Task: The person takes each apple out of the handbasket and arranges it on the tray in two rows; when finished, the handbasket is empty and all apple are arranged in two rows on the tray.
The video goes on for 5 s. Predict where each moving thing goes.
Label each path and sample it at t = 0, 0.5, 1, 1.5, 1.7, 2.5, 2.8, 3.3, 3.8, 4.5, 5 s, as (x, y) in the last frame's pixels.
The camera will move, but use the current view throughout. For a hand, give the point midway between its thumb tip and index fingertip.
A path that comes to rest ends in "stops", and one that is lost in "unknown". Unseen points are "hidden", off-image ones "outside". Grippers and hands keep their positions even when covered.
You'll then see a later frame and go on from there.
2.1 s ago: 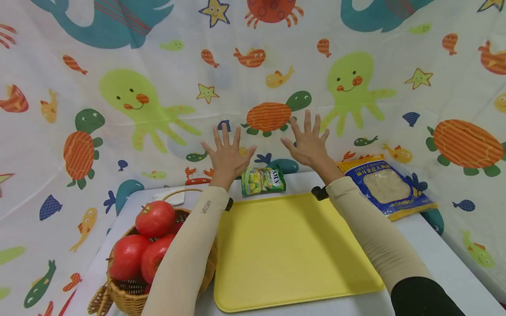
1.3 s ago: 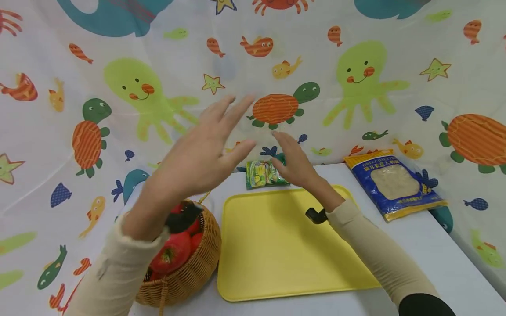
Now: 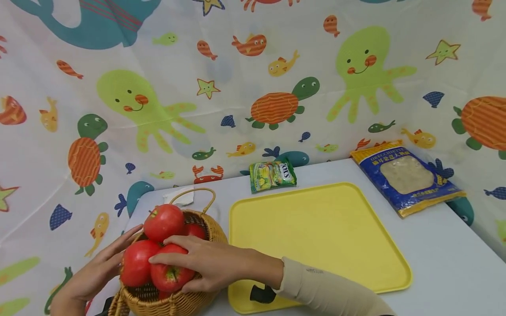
red apple: (172, 268) (198, 221) (241, 203) (241, 207) stops
red apple: (164, 223) (164, 223) (164, 223) (164, 223) (164, 223) (164, 223) (164, 223) (160, 223) (166, 211) (277, 190) (274, 199)
right hand: (160, 278) (190, 219) (231, 197) (233, 202) (233, 205) (203, 185) (162, 195) (149, 220) (158, 209) (269, 190) (268, 200)

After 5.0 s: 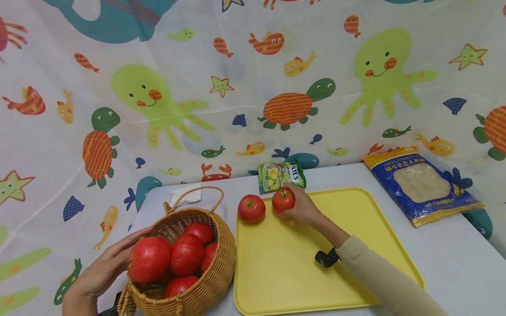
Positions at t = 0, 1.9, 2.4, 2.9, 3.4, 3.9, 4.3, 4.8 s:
red apple: (149, 259) (146, 261) (145, 261) (153, 242) (275, 193) (321, 195) stops
right hand: (277, 201) (129, 272) (130, 268) (147, 241) (264, 192) (315, 193) (316, 195) (317, 198)

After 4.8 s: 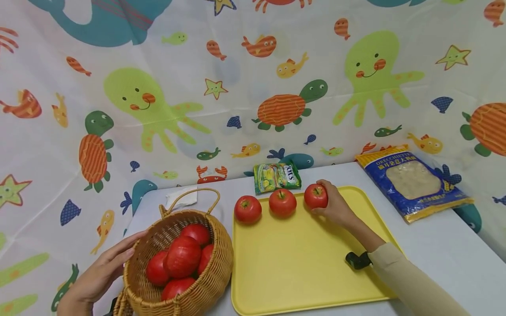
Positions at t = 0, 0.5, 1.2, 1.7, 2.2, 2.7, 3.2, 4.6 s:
red apple: (183, 256) (183, 256) (183, 256) (179, 259) (179, 258) (211, 209) (330, 176) (350, 193)
right hand: (312, 197) (278, 190) (157, 259) (160, 265) (166, 261) (204, 208) (326, 171) (347, 191)

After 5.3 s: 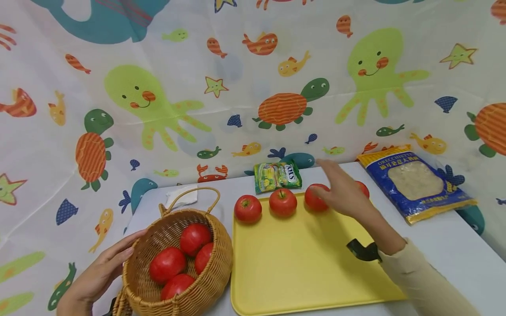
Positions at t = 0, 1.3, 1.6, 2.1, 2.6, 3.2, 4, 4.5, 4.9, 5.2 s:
red apple: (204, 257) hidden hidden hidden (192, 267) (199, 231) (263, 225) (248, 251) stops
right hand: (309, 176) (190, 273) (191, 274) (192, 273) (178, 269) (191, 228) (254, 224) (240, 250) (238, 254) (239, 255)

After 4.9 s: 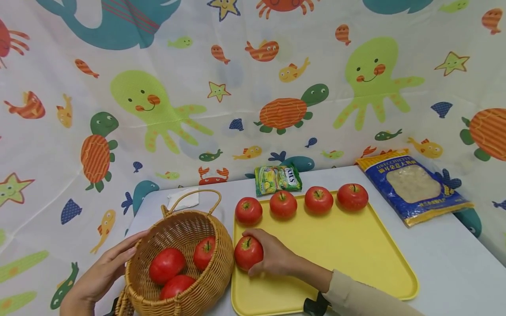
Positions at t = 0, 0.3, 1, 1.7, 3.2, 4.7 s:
red apple: (205, 252) (205, 252) (205, 252) hidden (176, 248) (288, 227)
right hand: (239, 254) (240, 255) (229, 238) (180, 269) (168, 250) (281, 226)

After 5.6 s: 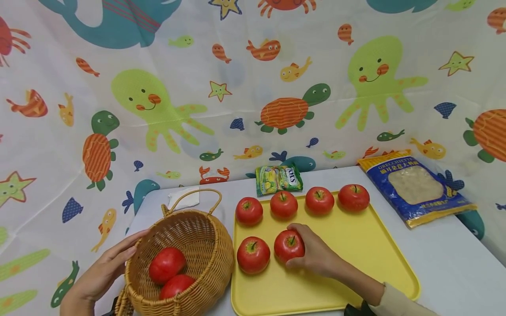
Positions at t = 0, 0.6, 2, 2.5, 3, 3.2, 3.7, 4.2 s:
red apple: (178, 287) (178, 287) (169, 289) (170, 290) (171, 289) (172, 285) (166, 262) (203, 228)
right hand: (282, 246) (281, 241) (160, 292) (161, 296) (165, 297) (165, 292) (155, 267) (187, 229)

